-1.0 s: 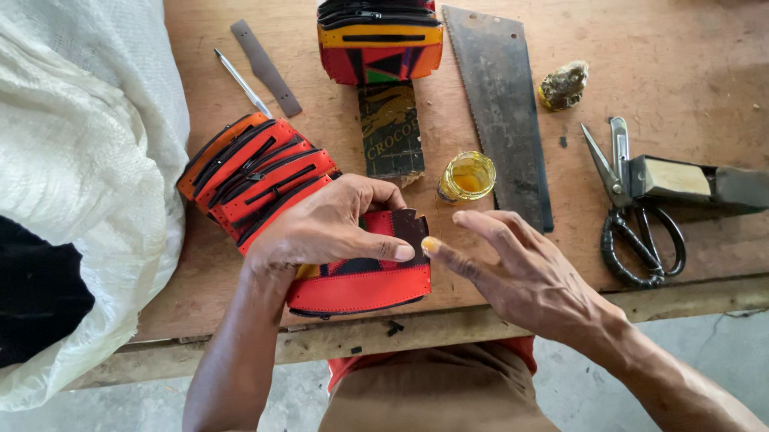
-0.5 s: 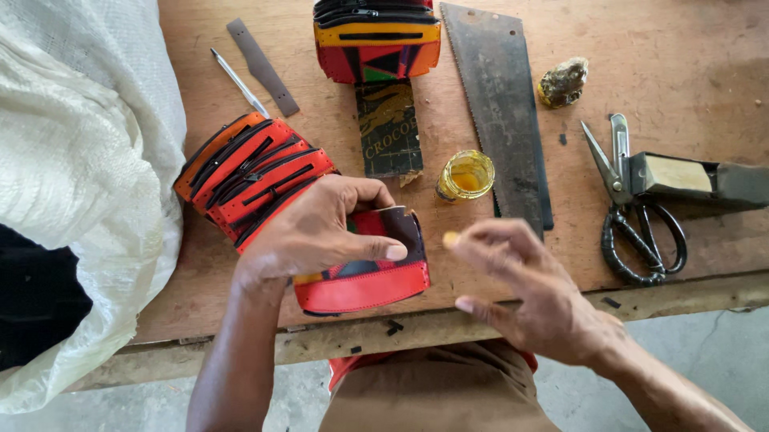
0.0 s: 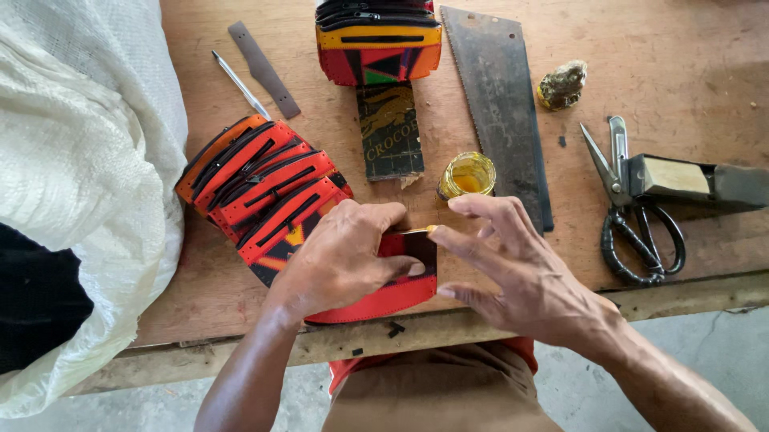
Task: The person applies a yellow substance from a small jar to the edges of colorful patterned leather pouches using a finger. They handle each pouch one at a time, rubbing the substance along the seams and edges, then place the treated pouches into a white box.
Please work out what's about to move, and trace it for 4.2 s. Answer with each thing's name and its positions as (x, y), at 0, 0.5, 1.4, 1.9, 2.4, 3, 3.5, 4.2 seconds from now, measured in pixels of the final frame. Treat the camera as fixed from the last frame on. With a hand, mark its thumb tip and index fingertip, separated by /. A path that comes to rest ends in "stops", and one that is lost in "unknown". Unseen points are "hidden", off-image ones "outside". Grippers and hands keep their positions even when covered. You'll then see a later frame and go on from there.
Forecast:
colorful patterned leather pouch: (375, 277) (401, 236) (406, 298) (343, 285) (387, 270) (396, 262) (407, 295) (396, 292)
left hand: (421, 270)/(394, 241) (411, 235)/(393, 235) (392, 257)/(436, 268) (325, 282)/(347, 255) (376, 274)/(385, 225) (388, 273)/(378, 207) (404, 267)/(408, 240) (396, 264)/(406, 249)
right hand: (446, 294)/(434, 234) (433, 310)/(432, 218) (440, 308)/(454, 183) (508, 222)/(495, 172) (490, 214)/(463, 175) (560, 279)/(582, 177) (452, 293)/(475, 194) (443, 315)/(428, 240)

